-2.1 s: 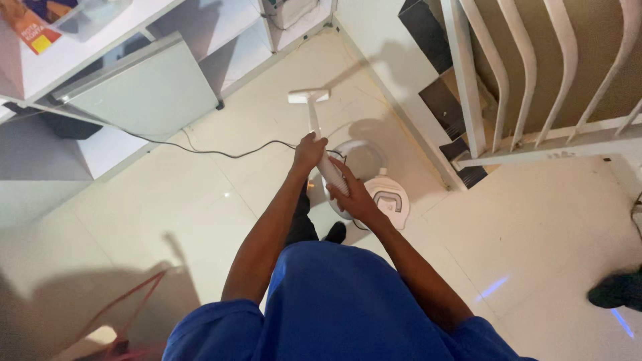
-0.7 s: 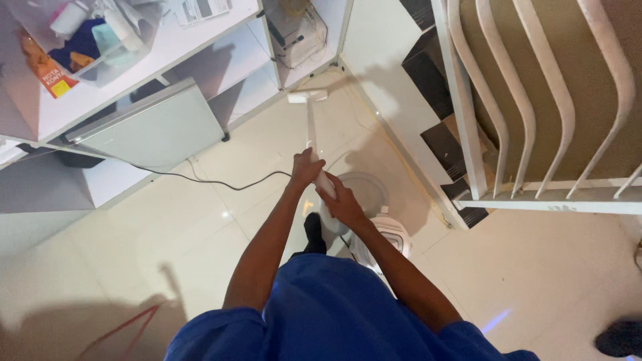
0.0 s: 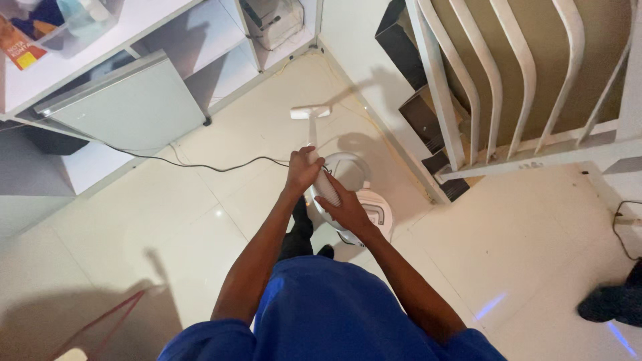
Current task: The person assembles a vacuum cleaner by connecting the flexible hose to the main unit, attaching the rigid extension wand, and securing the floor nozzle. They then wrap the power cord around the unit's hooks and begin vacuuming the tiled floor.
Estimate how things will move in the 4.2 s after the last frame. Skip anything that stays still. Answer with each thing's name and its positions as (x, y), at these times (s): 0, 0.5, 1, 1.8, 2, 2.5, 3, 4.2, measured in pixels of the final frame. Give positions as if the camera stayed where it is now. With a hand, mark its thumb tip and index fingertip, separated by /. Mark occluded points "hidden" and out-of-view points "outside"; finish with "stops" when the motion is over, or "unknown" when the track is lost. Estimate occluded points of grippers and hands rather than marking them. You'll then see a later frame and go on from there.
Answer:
white vacuum wand with floor nozzle and hose: (313, 140) (314, 131) (315, 96) (313, 112) (313, 124) (311, 157) (309, 130) (299, 130)
left hand: (322, 159)/(310, 147) (323, 156)/(312, 144) (325, 127)/(317, 115) (323, 145)/(316, 134) (323, 153)/(316, 143) (320, 170)/(316, 163) (314, 153)/(307, 145) (307, 151)/(301, 145)
right hand: (316, 198)/(325, 169) (320, 186)/(326, 160) (323, 146)/(329, 125) (318, 174)/(325, 148) (319, 188)/(325, 159) (321, 221)/(324, 186) (319, 195)/(322, 167) (303, 193)/(310, 165)

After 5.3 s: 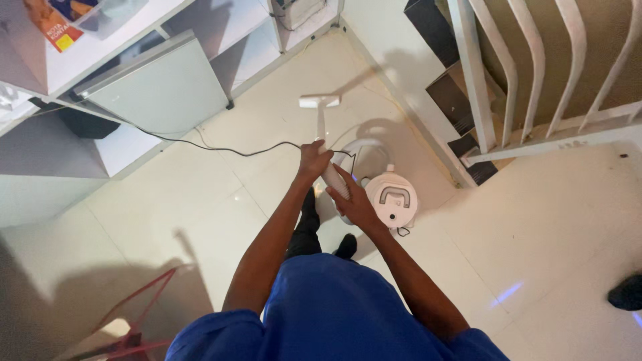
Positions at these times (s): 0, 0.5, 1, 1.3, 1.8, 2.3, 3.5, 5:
white vacuum wand with floor nozzle and hose: (321, 130) (315, 111) (321, 121) (334, 142) (339, 140) (338, 105) (313, 168) (309, 106)
left hand: (330, 152)/(320, 141) (327, 146)/(310, 132) (335, 154)/(319, 139) (342, 166)/(328, 151) (344, 167)/(336, 155) (344, 137)/(333, 125) (323, 182)/(319, 170) (320, 144)/(313, 132)
right hand: (328, 190)/(334, 166) (317, 170)/(327, 153) (325, 187)/(336, 165) (331, 205)/(342, 178) (338, 203)/(348, 179) (339, 164)/(347, 146) (324, 237)/(327, 204) (303, 176)/(316, 153)

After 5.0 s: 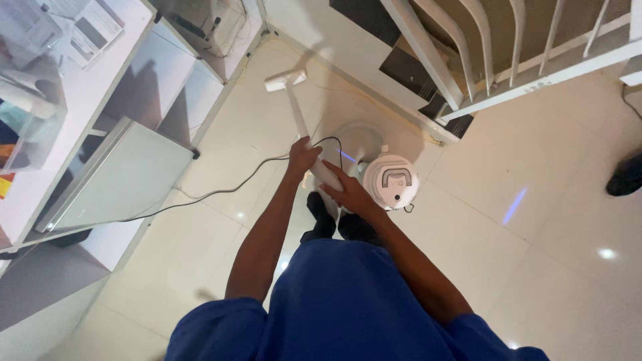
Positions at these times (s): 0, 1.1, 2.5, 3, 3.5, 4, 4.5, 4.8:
white vacuum wand with floor nozzle and hose: (299, 118) (359, 156) (359, 129) (360, 143) (357, 150) (359, 133) (356, 124) (352, 130)
left hand: (319, 148)/(308, 138) (361, 178)/(349, 165) (349, 165)/(345, 150) (353, 168)/(344, 155) (348, 172)/(344, 169) (350, 160)/(344, 153) (344, 152)/(335, 142) (344, 155)/(333, 148)
right hand: (321, 189)/(324, 162) (371, 224)/(374, 195) (350, 192)/(360, 175) (357, 205)/(368, 185) (356, 214)/(365, 191) (363, 199)/(371, 174) (357, 186)/(361, 167) (362, 195)/(363, 171)

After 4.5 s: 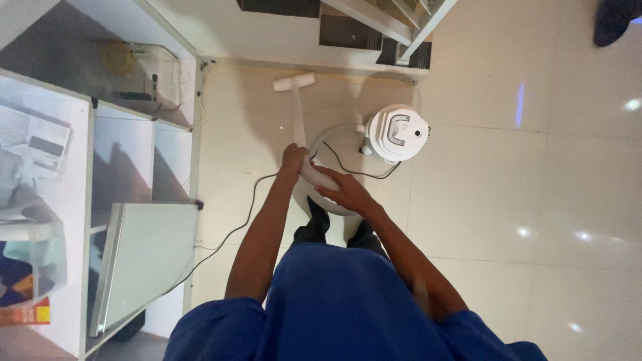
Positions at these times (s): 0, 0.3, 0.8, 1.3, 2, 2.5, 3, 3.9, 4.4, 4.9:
white vacuum wand with floor nozzle and hose: (299, 124) (297, 131) (306, 151) (292, 137) (277, 132) (277, 162) (271, 171) (223, 126) (232, 138) (267, 154)
left hand: (306, 151)/(296, 144) (308, 153)/(297, 150) (319, 167)/(309, 164) (307, 159)/(296, 155) (292, 154)/(285, 149) (298, 169)/(285, 164) (291, 178)/(280, 174) (256, 145)/(243, 142) (263, 153)/(256, 153) (293, 166)/(284, 165)
right hand: (315, 189)/(315, 167) (323, 196)/(317, 171) (344, 211)/(331, 181) (328, 204)/(317, 177) (309, 199)/(299, 171) (319, 212)/(302, 185) (310, 223)/(296, 196) (257, 181)/(249, 157) (265, 196)/(256, 169) (308, 198)/(299, 186)

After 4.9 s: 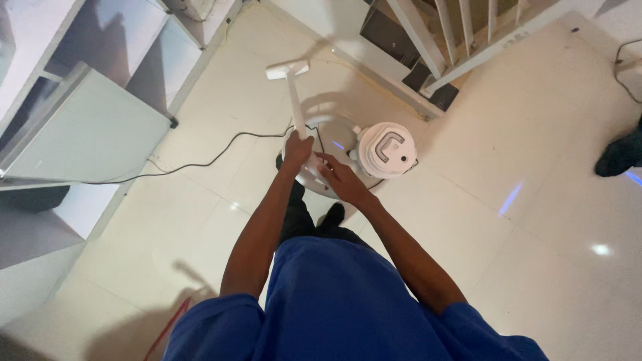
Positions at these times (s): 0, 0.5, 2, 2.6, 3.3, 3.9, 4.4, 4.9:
white vacuum wand with floor nozzle and hose: (298, 112) (328, 128) (350, 128) (350, 130) (350, 128) (344, 130) (351, 135) (356, 139)
white vacuum cleaner canister: (385, 150) (385, 150) (392, 142) (398, 144) (400, 143) (405, 145) (411, 151) (420, 158)
left hand: (311, 138)/(302, 134) (338, 163)/(326, 153) (370, 170)/(353, 157) (368, 172)/(353, 161) (365, 174)/(351, 161) (358, 174)/(344, 161) (371, 184)/(355, 168) (386, 191)/(364, 169)
right hand: (320, 169)/(316, 155) (359, 181)/(358, 170) (374, 165)/(379, 146) (383, 163)/(388, 147) (382, 159)/(395, 141) (392, 154)/(405, 141) (402, 167)/(416, 152) (407, 166)/(421, 153)

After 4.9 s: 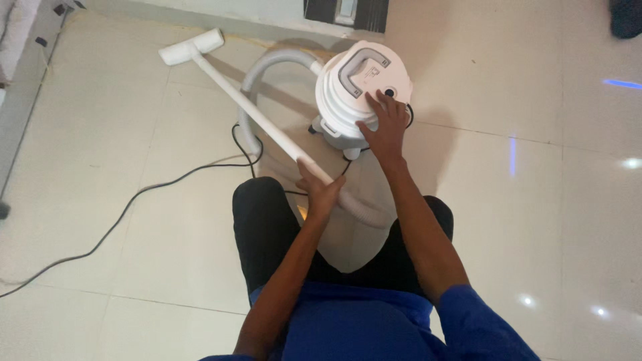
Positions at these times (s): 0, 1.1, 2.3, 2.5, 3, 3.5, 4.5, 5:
white vacuum wand with floor nozzle and hose: (259, 117) (241, 141) (246, 116) (246, 120) (243, 128) (252, 138) (257, 137) (285, 134)
white vacuum cleaner canister: (363, 90) (350, 104) (350, 104) (350, 104) (350, 104) (365, 123) (383, 128) (412, 129)
left hand: (343, 177)/(297, 159) (309, 196)/(287, 176) (312, 196)/(312, 173) (314, 190)/(316, 169) (316, 201)/(315, 165) (325, 220)/(325, 187) (329, 204)/(319, 165) (354, 185)/(344, 143)
right hand: (358, 125)/(367, 94) (325, 193)/(322, 175) (339, 183)/(342, 166) (339, 190)/(340, 172) (339, 185)/(350, 170) (337, 190)/(356, 173) (341, 165)/(359, 130) (364, 143)/(375, 106)

